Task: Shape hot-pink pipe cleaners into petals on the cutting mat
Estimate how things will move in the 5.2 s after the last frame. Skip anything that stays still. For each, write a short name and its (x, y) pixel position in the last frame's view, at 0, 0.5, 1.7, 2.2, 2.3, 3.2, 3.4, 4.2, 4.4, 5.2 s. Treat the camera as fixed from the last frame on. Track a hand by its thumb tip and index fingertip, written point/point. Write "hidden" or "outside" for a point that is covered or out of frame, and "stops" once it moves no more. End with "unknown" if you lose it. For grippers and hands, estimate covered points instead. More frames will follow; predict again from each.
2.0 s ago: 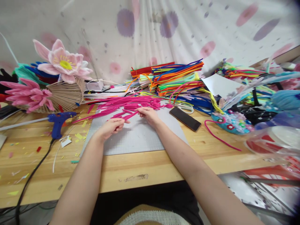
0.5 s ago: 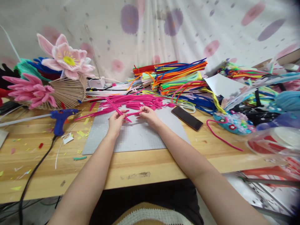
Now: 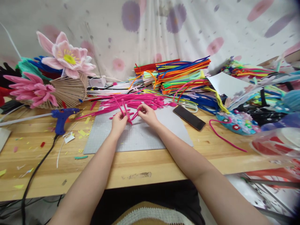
bunch of hot-pink pipe cleaners: (126, 114) (128, 117) (130, 117) (131, 116) (130, 116) (129, 117) (123, 114) (117, 113) (112, 112) (111, 112)
left hand: (130, 115)/(130, 112) (126, 116)/(124, 114) (134, 115)/(134, 116) (130, 111)/(134, 114) (130, 111)/(133, 113) (131, 112)/(129, 113) (122, 109)/(120, 112) (114, 106)/(115, 109) (104, 106)/(107, 110) (104, 106)/(104, 108)
right hand: (138, 112)/(137, 111) (136, 114)/(132, 112) (140, 111)/(135, 106) (143, 110)/(140, 104) (141, 112)/(137, 108) (132, 123)/(127, 112) (128, 120)/(130, 117) (124, 121)/(129, 122) (125, 123)/(131, 123) (127, 124)/(127, 127)

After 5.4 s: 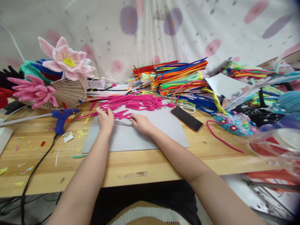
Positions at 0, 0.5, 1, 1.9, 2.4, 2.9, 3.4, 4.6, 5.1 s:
bunch of hot-pink pipe cleaners: (114, 114) (120, 111) (120, 110) (125, 105) (123, 107) (116, 112) (120, 112) (130, 116) (128, 114)
hot-pink pipe cleaner: hidden hidden hidden hidden hidden hidden (139, 102) (136, 113) (130, 118)
left hand: (110, 109)/(104, 107) (113, 102)/(109, 95) (115, 100)/(112, 94) (127, 103)/(131, 105) (127, 107)/(129, 109) (117, 108)/(121, 109) (123, 111)/(125, 112) (132, 113)/(133, 114) (129, 110)/(130, 110)
right hand: (130, 120)/(129, 121) (128, 122)/(132, 127) (129, 121)/(134, 125) (131, 119)/(132, 124) (131, 121)/(131, 124) (134, 104)/(137, 105) (140, 104)/(139, 103) (137, 108)/(138, 107) (129, 118)/(129, 116)

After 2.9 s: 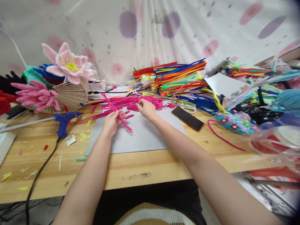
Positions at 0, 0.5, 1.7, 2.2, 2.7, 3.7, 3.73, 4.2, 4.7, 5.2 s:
bunch of hot-pink pipe cleaners: (118, 114) (121, 115) (131, 118) (130, 116) (126, 113) (122, 115) (121, 115) (117, 117) (127, 115) (127, 114)
hot-pink pipe cleaner: hidden (140, 104) (137, 114) (132, 120) hidden hidden hidden hidden hidden hidden
left hand: (119, 111)/(122, 111) (124, 113)/(127, 114) (134, 115)/(135, 116) (131, 112)/(132, 112) (125, 107)/(126, 107) (119, 108)/(123, 111) (119, 108)/(122, 111) (114, 108)/(117, 111) (132, 115)/(130, 116) (131, 115)/(131, 114)
right hand: (135, 106)/(138, 106) (141, 105)/(140, 104) (138, 110)/(139, 109) (131, 120)/(130, 118) (131, 118)/(129, 116) (130, 125)/(132, 130) (129, 126)/(132, 130) (126, 128)/(130, 132) (132, 122)/(134, 124) (133, 119)/(133, 118)

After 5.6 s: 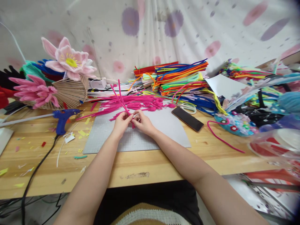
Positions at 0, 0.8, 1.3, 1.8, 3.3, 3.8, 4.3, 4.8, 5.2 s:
bunch of hot-pink pipe cleaners: (128, 113) (129, 115) (128, 115) (126, 113) (114, 111) (115, 110) (130, 115) (135, 116) (138, 117)
hot-pink pipe cleaner: hidden hidden hidden hidden hidden (137, 104) (139, 113) (144, 109) (141, 111)
left hand: (134, 115)/(132, 115) (137, 120)/(135, 115) (134, 115)/(132, 114) (132, 114)/(129, 112) (119, 108)/(119, 112) (122, 109)/(121, 113) (136, 116)/(134, 119) (139, 119)/(137, 122) (140, 120)/(138, 124)
right hand: (132, 120)/(133, 116) (135, 118)/(136, 117) (132, 120)/(135, 122) (128, 119)/(130, 123) (133, 112)/(136, 115) (138, 106)/(137, 106) (140, 114)/(141, 113) (145, 105)/(147, 105) (143, 109)/(143, 108)

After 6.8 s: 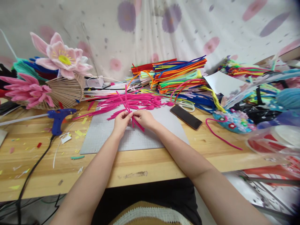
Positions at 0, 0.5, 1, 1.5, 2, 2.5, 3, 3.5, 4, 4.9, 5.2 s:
bunch of hot-pink pipe cleaners: (131, 114) (130, 114) (133, 114) (127, 113) (126, 113) (125, 113) (125, 113) (125, 114) (123, 113) (127, 114) (128, 114)
left hand: (134, 113)/(130, 116) (134, 113)/(132, 115) (134, 114)/(132, 116) (129, 113)/(127, 116) (128, 112)/(126, 115) (125, 110)/(123, 113) (130, 111)/(128, 115) (129, 112)/(128, 117) (127, 109)/(124, 115) (131, 113)/(128, 114) (132, 113)/(128, 114)
right hand: (133, 117)/(131, 118) (134, 116)/(134, 115) (135, 114)/(137, 116) (132, 118)/(130, 117) (132, 119)/(127, 119) (131, 122)/(127, 116) (132, 120)/(128, 119) (129, 119)/(133, 120) (128, 121)/(133, 124) (131, 117)/(133, 123) (131, 120)/(131, 123)

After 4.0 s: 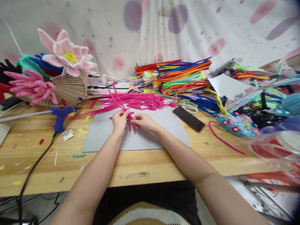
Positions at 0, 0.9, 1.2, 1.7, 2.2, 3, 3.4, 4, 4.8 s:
bunch of hot-pink pipe cleaners: (126, 112) (130, 113) (130, 113) (131, 113) (133, 113) (128, 114) (131, 112) (141, 113) (143, 114)
left hand: (130, 109)/(127, 115) (135, 113)/(131, 113) (135, 113)/(131, 113) (133, 116)/(134, 114) (135, 114)/(134, 114) (132, 113)/(129, 114) (135, 111)/(135, 113) (144, 114)/(143, 118) (145, 116)/(144, 118)
right hand: (130, 121)/(136, 124) (133, 117)/(136, 123) (134, 120)/(133, 122) (137, 117)/(139, 119) (138, 114)/(140, 118) (134, 117)/(138, 121) (131, 119)/(132, 125) (141, 106)/(141, 108) (151, 101)/(151, 105)

